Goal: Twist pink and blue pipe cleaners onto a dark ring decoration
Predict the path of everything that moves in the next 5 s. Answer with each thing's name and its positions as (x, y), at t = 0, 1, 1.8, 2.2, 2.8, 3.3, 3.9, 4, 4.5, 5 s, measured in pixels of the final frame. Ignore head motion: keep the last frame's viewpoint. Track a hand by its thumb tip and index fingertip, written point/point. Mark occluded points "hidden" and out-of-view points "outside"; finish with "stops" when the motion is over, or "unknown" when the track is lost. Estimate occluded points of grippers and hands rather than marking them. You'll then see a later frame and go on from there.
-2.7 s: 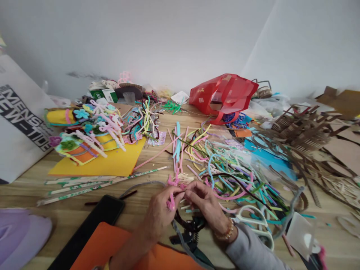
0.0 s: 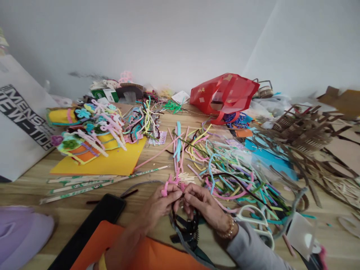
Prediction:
twisted pink pipe cleaner: (165, 190) (181, 208) (168, 189) (175, 200) (167, 188) (167, 189) (169, 191) (168, 190) (174, 202) (174, 203)
dark brown pipe cleaner ring: (184, 217) (191, 222) (188, 220) (192, 216) (187, 217) (188, 211) (189, 214) (189, 214) (187, 210) (187, 209)
left hand: (185, 192)/(183, 202) (179, 202)/(189, 199) (185, 195)/(185, 200) (185, 198)/(187, 198) (184, 193)/(179, 201) (182, 190)/(181, 198) (185, 191)/(182, 200) (184, 192)/(181, 200) (183, 197)/(183, 205) (181, 198)/(181, 204)
right hand: (186, 195)/(186, 203) (186, 192)/(190, 203) (189, 196)/(188, 201) (190, 191)/(193, 199) (186, 196)/(185, 198) (186, 193)/(186, 194) (187, 195)/(187, 194) (187, 196)/(187, 196) (185, 193)/(187, 197) (185, 196)/(185, 194)

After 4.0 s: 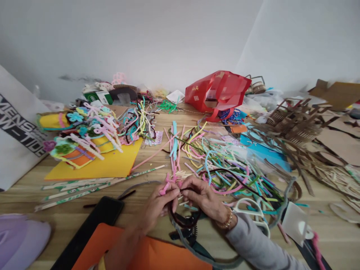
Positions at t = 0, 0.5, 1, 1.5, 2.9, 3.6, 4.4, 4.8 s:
twisted pink pipe cleaner: (165, 189) (171, 199) (171, 201) (166, 191) (161, 185) (157, 184) (163, 191) (165, 191)
dark brown pipe cleaner ring: (186, 210) (184, 207) (184, 205) (184, 213) (183, 186) (179, 185) (181, 181) (181, 179)
left hand: (180, 189)/(178, 198) (180, 195)/(180, 202) (178, 195)/(178, 201) (182, 194)/(179, 203) (178, 188)/(175, 195) (173, 181)/(169, 184) (176, 184)/(176, 181) (175, 180)/(177, 179)
right hand: (183, 193)/(184, 193) (182, 191)/(183, 194) (181, 193)/(182, 192) (184, 194)/(182, 196) (186, 187)/(183, 192) (189, 183)/(188, 192) (192, 185)/(189, 171) (187, 194)/(176, 187)

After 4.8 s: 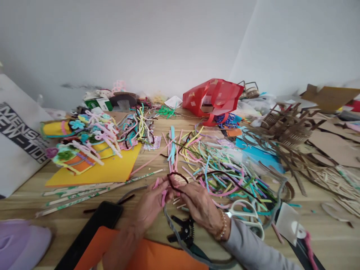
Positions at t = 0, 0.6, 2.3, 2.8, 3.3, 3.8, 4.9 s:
twisted pink pipe cleaner: (163, 194) hidden (182, 192) (181, 193) (184, 196) (167, 180) (175, 186)
dark brown pipe cleaner ring: (178, 182) (182, 191) (182, 181) (182, 180) (181, 181) (183, 177) (183, 209)
right hand: (183, 197)/(173, 190) (179, 197)/(174, 199) (184, 190)/(179, 189) (187, 182)/(184, 186) (190, 179)/(186, 189) (185, 192)/(175, 187) (182, 190)/(182, 198)

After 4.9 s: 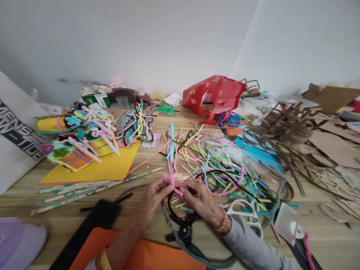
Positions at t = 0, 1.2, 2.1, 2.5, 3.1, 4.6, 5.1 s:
dark brown pipe cleaner ring: (181, 208) (183, 210) (180, 207) (181, 209) (183, 211) (184, 201) (183, 202)
left hand: (175, 186)/(176, 184) (177, 189)/(178, 188) (176, 190)/(175, 189) (178, 192)/(177, 191) stops
right hand: (181, 190)/(180, 198) (181, 191)/(183, 200) (181, 194)/(175, 190) (181, 195)/(175, 194) (180, 191)/(181, 194) (181, 192)/(174, 187) (181, 193)/(176, 192)

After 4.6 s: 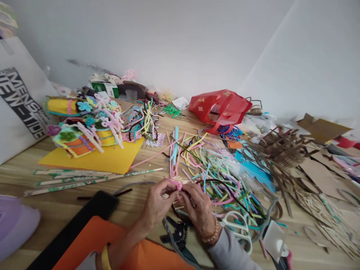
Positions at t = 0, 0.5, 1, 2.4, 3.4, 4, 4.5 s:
twisted pink pipe cleaner: (177, 185) (178, 187) (179, 188) (187, 190) (184, 187) (185, 189) (186, 194)
left hand: (178, 191)/(179, 193) (177, 191)/(180, 195) (180, 192)/(182, 195) (181, 194)/(182, 192) (179, 197)/(183, 197) (181, 194)/(181, 197) (183, 203)/(180, 205)
right hand: (183, 195)/(178, 190) (183, 196)/(179, 195) (184, 196)/(179, 195) (184, 194)/(182, 192) (184, 192)/(183, 194) (185, 194)/(184, 196) (185, 203)/(186, 201)

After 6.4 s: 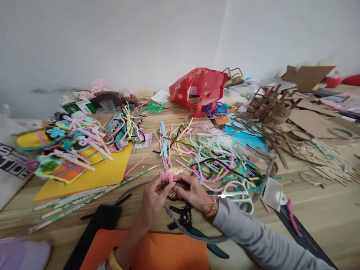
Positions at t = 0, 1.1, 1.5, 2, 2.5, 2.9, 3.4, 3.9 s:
twisted pink pipe cleaner: (168, 178) (169, 176) (170, 181) (172, 183) (168, 179) (162, 173) (166, 176) (167, 177)
dark brown pipe cleaner ring: (178, 191) (179, 188) (176, 189) (176, 190) (177, 192) (174, 184) (178, 191) (177, 195)
left hand: (174, 185)/(172, 181) (173, 184)/(174, 182) (171, 184)/(175, 184) (172, 185)/(176, 186) (173, 183)/(173, 181) (168, 179)/(170, 177) (171, 184)/(171, 179) (169, 182)/(170, 176)
right hand: (172, 187)/(171, 185) (175, 183)/(172, 183) (173, 179)/(172, 185) (173, 179)/(174, 184) (174, 179)/(175, 187) (178, 172)/(181, 185) (176, 178)/(175, 182) (175, 181)/(176, 185)

